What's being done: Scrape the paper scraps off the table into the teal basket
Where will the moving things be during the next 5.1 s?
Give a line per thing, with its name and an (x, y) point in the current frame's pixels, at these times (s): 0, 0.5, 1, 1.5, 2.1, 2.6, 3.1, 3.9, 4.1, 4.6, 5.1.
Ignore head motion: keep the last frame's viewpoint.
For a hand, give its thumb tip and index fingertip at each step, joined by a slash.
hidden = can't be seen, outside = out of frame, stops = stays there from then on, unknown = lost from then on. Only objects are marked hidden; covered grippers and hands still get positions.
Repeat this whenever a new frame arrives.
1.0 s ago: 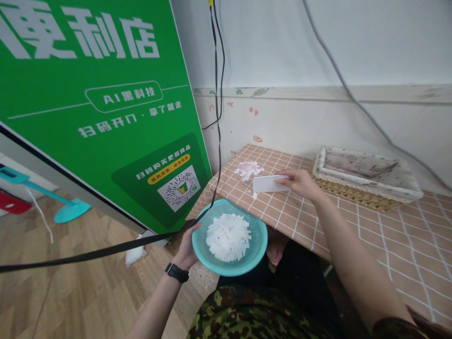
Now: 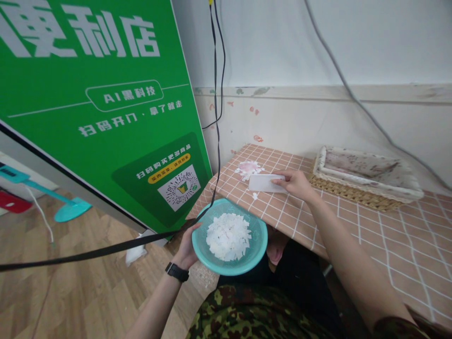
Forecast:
teal plastic basket: (230, 238) (230, 238) (231, 240) (232, 240) (233, 239) (231, 239) (230, 238) (227, 240) (228, 240) (230, 241) (237, 250)
white scraper card: (268, 184) (265, 183) (262, 186) (273, 187) (255, 196) (271, 181) (257, 174) (254, 175) (258, 177) (226, 190) (249, 191)
left hand: (203, 225)/(209, 225) (203, 226)/(210, 223) (205, 226)/(212, 223) (206, 229)/(215, 223) (207, 228)/(216, 221) (205, 226)/(213, 224) (204, 226)/(214, 224) (201, 228)/(207, 228) (202, 228)/(208, 227) (204, 230)/(210, 228) (210, 235)/(216, 235)
right hand: (275, 180)/(271, 175) (272, 181)/(269, 177) (269, 186)/(265, 181) (281, 187)/(281, 184) (264, 194)/(261, 191) (278, 179)/(277, 175) (263, 173)/(260, 166) (262, 173)/(259, 169) (266, 177)/(262, 172) (238, 201)/(229, 190) (254, 206)/(246, 195)

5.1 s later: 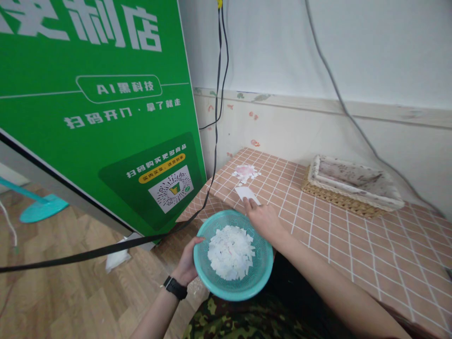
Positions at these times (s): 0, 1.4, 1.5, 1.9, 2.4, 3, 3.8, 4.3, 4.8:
teal plastic basket: (234, 255) (241, 262) (238, 261) (229, 251) (229, 254) (239, 251) (236, 247) (233, 248) (239, 250)
white scraper card: (247, 196) (275, 174) (271, 167) (261, 164) (267, 176) (264, 182) (257, 181) stops
left hand: (206, 240)/(212, 240) (214, 243)/(218, 246) (211, 242)/(216, 244) (202, 238)/(206, 239) (203, 240)/(208, 240) (211, 235)/(219, 234) (211, 244)/(216, 241) (211, 246)/(215, 241) (213, 247)/(219, 242)
right hand: (252, 211)/(244, 199) (281, 175)/(281, 167) (277, 167)/(277, 160) (266, 164)/(263, 159) (273, 177)/(272, 170) (272, 184)/(272, 188) (268, 183)/(267, 185) (266, 177)/(272, 182) (266, 177)/(271, 184)

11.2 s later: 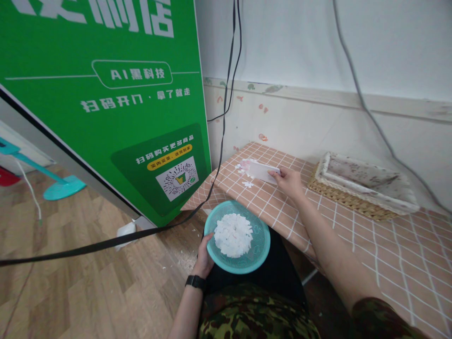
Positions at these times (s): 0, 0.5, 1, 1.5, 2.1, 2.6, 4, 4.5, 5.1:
white scraper card: (263, 172) (262, 172) (262, 173) (271, 171) (269, 171) (268, 175) (266, 176) (267, 178) (267, 181)

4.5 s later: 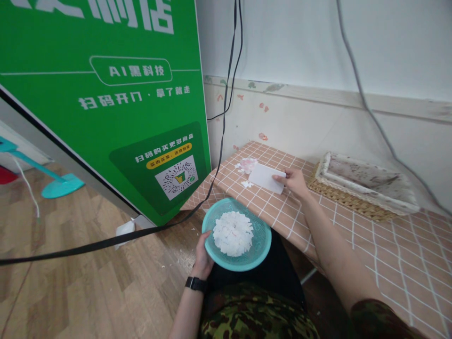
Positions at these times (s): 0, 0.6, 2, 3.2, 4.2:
white scraper card: (267, 178) (267, 181) (266, 185) (262, 185) (256, 193)
left hand: (211, 232)/(217, 228) (210, 228)/(216, 224) (210, 227)/(215, 223) (209, 226)/(215, 224) (205, 224)/(211, 221)
right hand: (274, 176)/(279, 179) (274, 178)/(280, 181) (274, 182)/(277, 182) (271, 183)/(270, 181) (265, 187)/(260, 184)

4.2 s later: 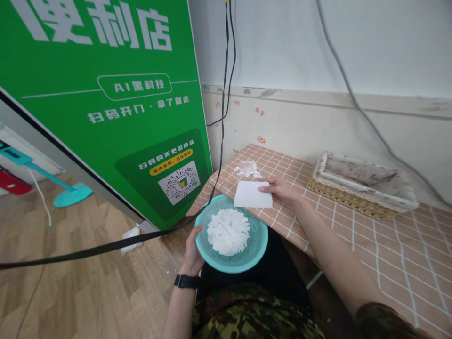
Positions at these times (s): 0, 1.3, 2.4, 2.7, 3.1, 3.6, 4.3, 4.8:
teal plastic basket: (231, 235) (243, 243) stops
white scraper card: (254, 195) (271, 172) (272, 173) (273, 176) (274, 176) (271, 177) (276, 175) (275, 175)
left hand: (205, 227)/(211, 223) (219, 236)/(223, 234) stops
right hand: (261, 189)/(258, 185) (279, 170)/(279, 170) (280, 169)/(280, 171) (281, 171)/(282, 172) (282, 171)/(283, 174) (279, 173)/(279, 173) (285, 170)/(286, 171) (283, 171)/(284, 172)

